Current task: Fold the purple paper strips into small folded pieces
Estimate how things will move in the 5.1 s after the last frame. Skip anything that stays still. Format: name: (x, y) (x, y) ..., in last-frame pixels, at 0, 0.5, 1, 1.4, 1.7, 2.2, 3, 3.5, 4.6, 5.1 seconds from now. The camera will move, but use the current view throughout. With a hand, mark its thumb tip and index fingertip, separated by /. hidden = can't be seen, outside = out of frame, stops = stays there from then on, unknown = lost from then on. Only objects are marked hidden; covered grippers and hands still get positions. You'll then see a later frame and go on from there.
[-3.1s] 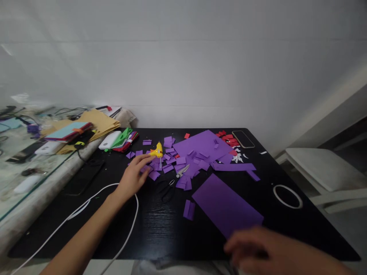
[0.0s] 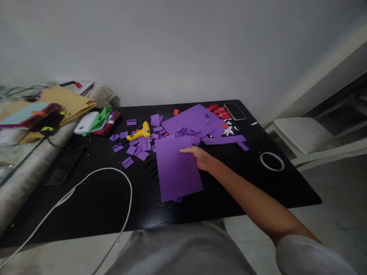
purple paper sheet: (178, 168) (175, 168) (173, 154) (164, 115) (166, 130) (145, 136) (149, 143) (150, 150) (142, 154) (140, 155)
right hand: (178, 152)/(176, 152) (178, 152)/(175, 151) (179, 135)/(178, 132) (170, 89)/(171, 88) (156, 109)/(157, 101) (184, 89)/(182, 82) (164, 110)/(166, 98) (164, 112)/(166, 100) (162, 124)/(158, 113) (158, 131)/(156, 119)

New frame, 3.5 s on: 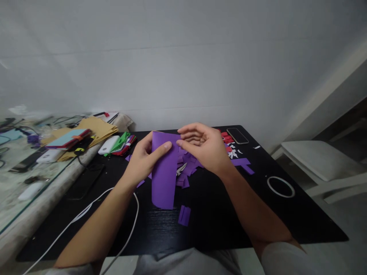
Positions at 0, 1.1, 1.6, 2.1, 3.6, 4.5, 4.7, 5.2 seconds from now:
purple paper sheet: (165, 170) (160, 173) (158, 174) (158, 176) (164, 181) (169, 182) (170, 181) (174, 171)
left hand: (173, 144)/(171, 137) (171, 152)/(166, 146) (172, 152)/(167, 152) (173, 153)/(168, 152) (164, 146)/(162, 145) (168, 149)/(166, 142) (168, 149)/(166, 143) (162, 146)/(161, 138)
right hand: (177, 142)/(179, 133) (176, 151)/(173, 143) (174, 156)/(172, 147) (174, 157)/(173, 147) (173, 147)/(175, 148) (171, 147)/(172, 146) (170, 147)/(171, 147) (170, 146)/(168, 139)

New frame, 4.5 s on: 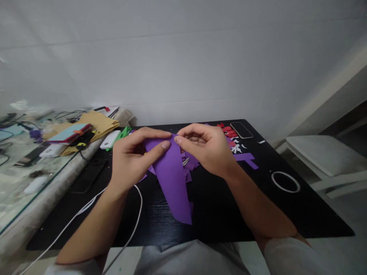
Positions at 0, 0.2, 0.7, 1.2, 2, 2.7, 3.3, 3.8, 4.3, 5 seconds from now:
purple paper sheet: (172, 177) (173, 175) (177, 165) (178, 164) (178, 165) (176, 153) (179, 168) (173, 177) (187, 175) (198, 194)
left hand: (170, 143)/(169, 135) (170, 143)/(168, 136) (164, 139)/(163, 131) (163, 140)/(163, 131) (165, 140)/(166, 131) (158, 131)/(150, 121) (151, 129)/(154, 133) (171, 140)/(169, 146) (185, 167)/(178, 172) (178, 173)/(175, 176)
right hand: (174, 141)/(175, 140) (173, 140)/(174, 140) (173, 140)/(170, 132) (175, 139)/(172, 133) (173, 137)/(173, 129) (181, 128)/(181, 129) (182, 127)/(183, 129) (177, 135)/(179, 135) (204, 144)/(206, 146) (185, 187)/(181, 172)

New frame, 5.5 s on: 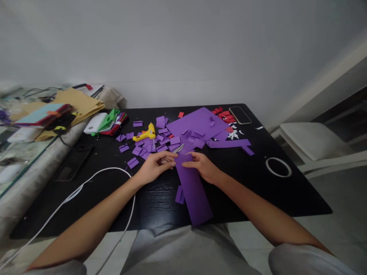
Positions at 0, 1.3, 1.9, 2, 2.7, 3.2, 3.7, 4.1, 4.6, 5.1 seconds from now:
purple paper sheet: (193, 189) (201, 189) (201, 190) (201, 189) (196, 184) (197, 185) (194, 181) (192, 192) (189, 183) (164, 170)
left hand: (177, 164)/(178, 157) (181, 168)/(180, 159) (181, 169)/(180, 161) (181, 169)/(180, 161) (177, 160)/(171, 167) (177, 161)/(171, 167) (173, 159)/(167, 165) (178, 163)/(175, 166) (174, 156)/(170, 161) (143, 147)/(140, 152)
right hand: (181, 165)/(181, 159) (181, 164)/(182, 156) (181, 166)/(182, 157) (181, 166)/(182, 156) (184, 156)/(185, 161) (186, 153)/(188, 159) (184, 155)/(185, 161) (176, 167)/(179, 173) (182, 167)/(183, 171) (200, 172)/(203, 178)

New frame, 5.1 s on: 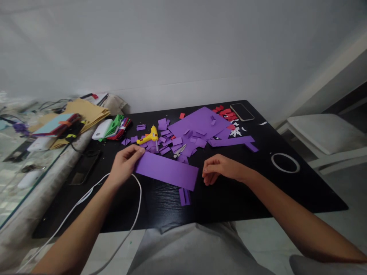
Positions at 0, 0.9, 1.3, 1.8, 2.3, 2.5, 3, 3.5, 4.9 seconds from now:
purple paper sheet: (167, 170) (148, 186) (157, 182) (179, 173) (181, 170) (181, 169) (181, 169) (184, 169) (180, 169)
black-handled scissors: (176, 154) (175, 154) (186, 148) (193, 139) stops
large purple paper sheet: (200, 125) (200, 125) (198, 124) (202, 116) stops
left hand: (146, 150)/(143, 154) (130, 159)/(128, 165) (139, 160)/(138, 165) (163, 173)/(160, 163) (176, 173)/(181, 169) (176, 175)/(179, 169) (177, 174)/(181, 169) (178, 174)/(182, 168) (160, 174)/(165, 169)
right hand: (202, 171)/(205, 177) (172, 177)/(165, 164) (173, 170)/(170, 158) (179, 189)/(174, 179) (185, 176)/(180, 174) (186, 176)/(182, 172) (187, 176)/(181, 167) (201, 173)/(199, 162) (196, 168)/(194, 161)

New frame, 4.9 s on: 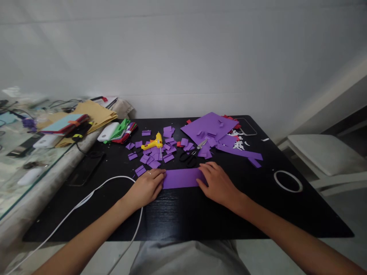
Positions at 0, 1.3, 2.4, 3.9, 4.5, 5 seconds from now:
black-handled scissors: (197, 149) (200, 148) (199, 132) (198, 142) stops
left hand: (162, 182)/(168, 177) (162, 181)/(167, 178) (162, 181)/(166, 179) (181, 169)/(176, 174) (161, 172)/(158, 176) (176, 171)/(171, 177)
right hand: (198, 179)/(196, 171) (211, 166)/(215, 170) (208, 149)/(208, 136) (194, 173)/(194, 173) (195, 173)/(194, 174) (183, 169)/(188, 173)

